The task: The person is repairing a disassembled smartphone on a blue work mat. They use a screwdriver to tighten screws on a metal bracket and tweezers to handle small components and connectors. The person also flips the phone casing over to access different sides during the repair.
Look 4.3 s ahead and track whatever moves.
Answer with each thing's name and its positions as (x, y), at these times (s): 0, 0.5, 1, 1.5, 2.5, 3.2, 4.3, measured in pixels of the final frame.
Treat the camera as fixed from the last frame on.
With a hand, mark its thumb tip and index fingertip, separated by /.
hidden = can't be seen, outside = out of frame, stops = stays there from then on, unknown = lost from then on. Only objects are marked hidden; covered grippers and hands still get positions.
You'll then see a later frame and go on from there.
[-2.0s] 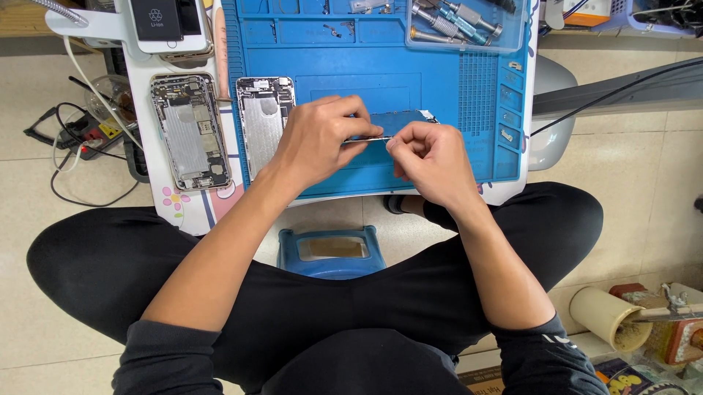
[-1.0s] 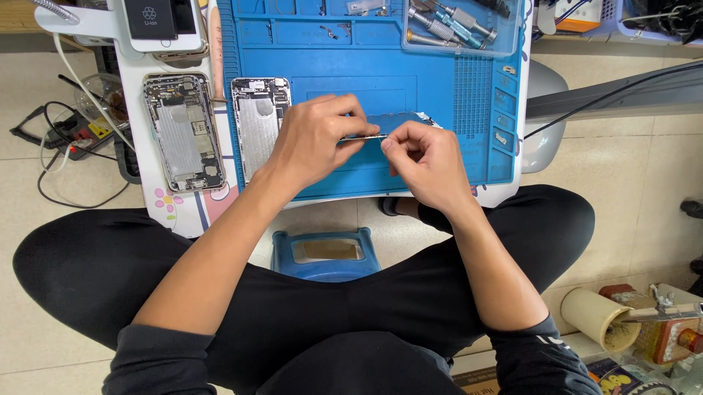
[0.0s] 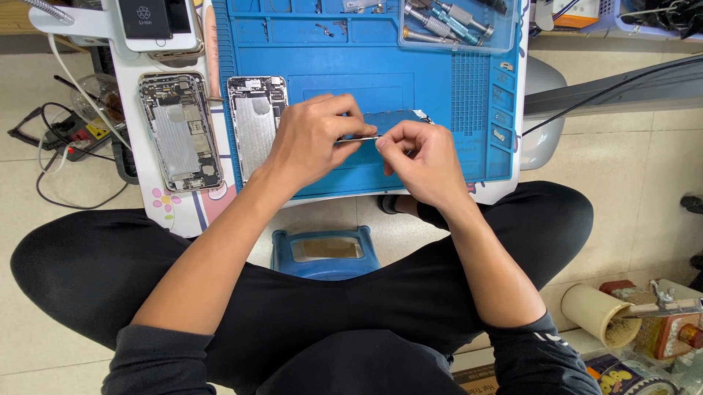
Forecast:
phone screen assembly: (382, 126) (385, 117) (385, 111) (372, 114) (385, 113) (390, 107) (369, 114)
silver precision screwdriver: (464, 18) (464, 18) (464, 18) (464, 18) (464, 18) (470, 14) (400, 90)
left hand: (362, 135)/(367, 136) (360, 122)/(361, 118) (350, 121)/(346, 111) (347, 124)/(334, 73) (349, 121)/(352, 106) (351, 111)/(355, 103) (360, 123)/(364, 119)
right hand: (381, 142)/(378, 156) (478, 79)/(468, 81) (442, 111)/(455, 76) (417, 113)/(409, 109) (432, 75)/(424, 74) (469, 20)/(475, 7) (372, 101)/(377, 91)

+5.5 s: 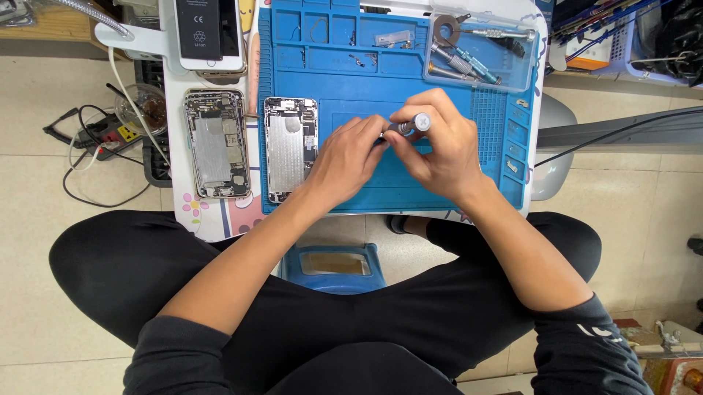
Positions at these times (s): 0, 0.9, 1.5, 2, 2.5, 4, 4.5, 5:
phone screen assembly: (383, 138) (387, 139) (392, 140) (392, 139) (408, 138) (387, 138) stops
silver precision screwdriver: (409, 126) (399, 125) (400, 129) (401, 124) (401, 127) (414, 111) stops
right hand: (389, 127)/(396, 117) (393, 131)/(412, 112) (407, 127)/(407, 125) (398, 123)/(405, 114) (392, 129)/(402, 119) (395, 129)/(434, 92) stops

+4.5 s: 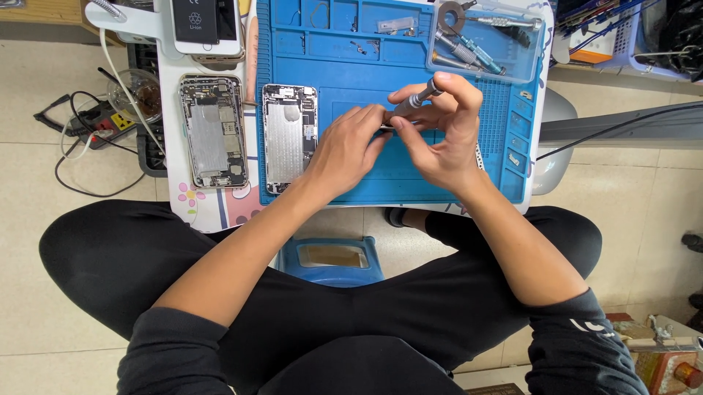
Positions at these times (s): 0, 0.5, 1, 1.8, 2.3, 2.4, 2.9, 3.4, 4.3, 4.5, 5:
phone screen assembly: (388, 128) (389, 128) (390, 129) (422, 137) (422, 137) (423, 137) (421, 138) (419, 136) (415, 139) (412, 141) (408, 142)
silver precision screwdriver: (415, 101) (417, 100) (421, 97) (448, 44) (451, 44) (472, 40) (517, 31) (484, 41) (494, 47) stops
curved metal tweezers: (479, 155) (479, 155) (479, 155) (479, 155) (479, 155) (479, 155) (479, 155) (479, 155) (512, 111) (537, 116) (522, 97)
left hand: (387, 135)/(384, 127) (387, 136)/(386, 128) (385, 136)/(380, 132) (381, 141)/(390, 137) (380, 141)/(388, 138) (381, 141)/(389, 137) (379, 142)/(390, 139) (372, 140)/(384, 136) (375, 142)/(379, 139) (369, 141)/(375, 139) (376, 147)/(376, 139)
right hand: (397, 121)/(436, 81) (398, 120)/(438, 83) (401, 116)/(443, 79) (433, 64)/(468, 13) (432, 60)/(468, 16) (445, 52)/(495, 17) (501, 17)/(520, 21) (483, 36)/(483, 31) (480, 129)/(487, 127) (481, 118)/(485, 117) (471, 103)/(469, 95)

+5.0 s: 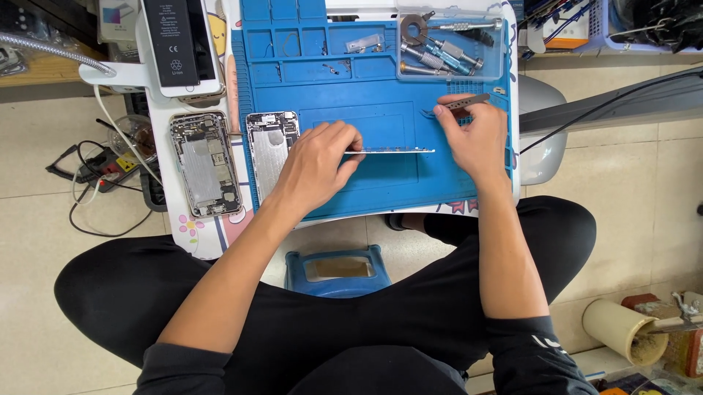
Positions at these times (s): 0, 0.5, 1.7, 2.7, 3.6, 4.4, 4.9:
curved metal tweezers: (459, 104) (425, 111) (423, 112) (540, 111) (549, 102) (462, 122) (458, 123)
left hand: (357, 160)/(355, 153) (358, 158)/(354, 152) (358, 157)/(354, 153) (356, 156)/(354, 150) (356, 156)/(354, 151) (364, 150)/(371, 133) (362, 149)/(364, 146)
right hand: (442, 107)/(439, 100) (405, 116)/(405, 112) (403, 116)/(402, 114) (521, 113)/(517, 117) (522, 100)/(521, 103) (448, 137)/(445, 119) (452, 138)/(449, 124)

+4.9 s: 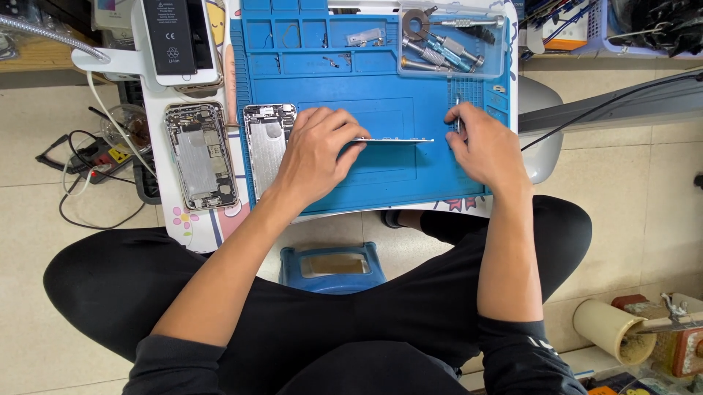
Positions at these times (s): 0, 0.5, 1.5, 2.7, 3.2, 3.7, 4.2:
silver precision screwdriver: (456, 48) (456, 48) (456, 49) (438, 106) (424, 114) stops
left hand: (362, 144)/(364, 141) (363, 149)/(369, 137) (367, 141)/(372, 135) (364, 136)/(376, 132) (364, 136)/(374, 129) (353, 139)/(367, 126) (350, 140)/(361, 122)
right hand: (451, 135)/(449, 121) (450, 115)/(446, 96) (460, 53)/(466, 45) (411, 108)/(411, 108) (396, 117)/(400, 117) stops

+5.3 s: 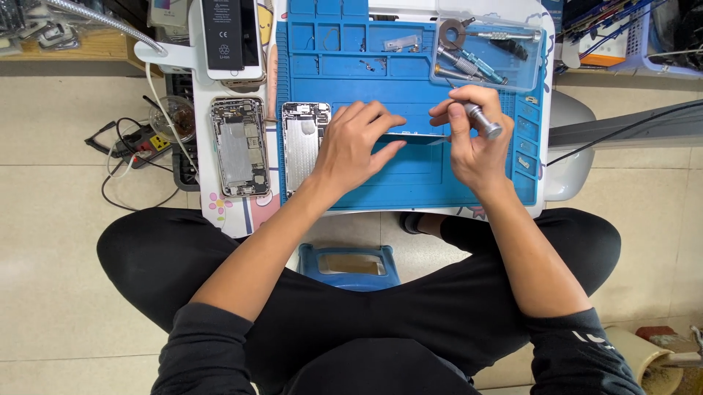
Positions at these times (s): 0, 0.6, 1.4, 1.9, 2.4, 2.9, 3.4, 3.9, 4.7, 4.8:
phone screen assembly: (411, 137) (392, 136) (378, 124) (369, 124) (373, 134) stops
silver precision screwdriver: (478, 117) (431, 138) (413, 125) (402, 123) (408, 133) stops
left hand: (402, 142)/(402, 123) (402, 134)/(395, 114) (192, 87)/(223, 140) (104, 125)/(107, 135) (127, 122)/(120, 131) (154, 123)/(164, 134) (157, 134)/(166, 140) (184, 160)/(175, 152) (173, 156)/(175, 161) (184, 147)/(179, 159)
right hand: (455, 102)/(452, 100) (412, 127)/(410, 123) (397, 124)/(404, 132) (387, 122)/(402, 134) (393, 133)/(409, 145) (397, 131)/(408, 143) (401, 130)/(406, 145) (405, 133)/(409, 149) (404, 132)/(414, 146) (400, 135)/(411, 148)

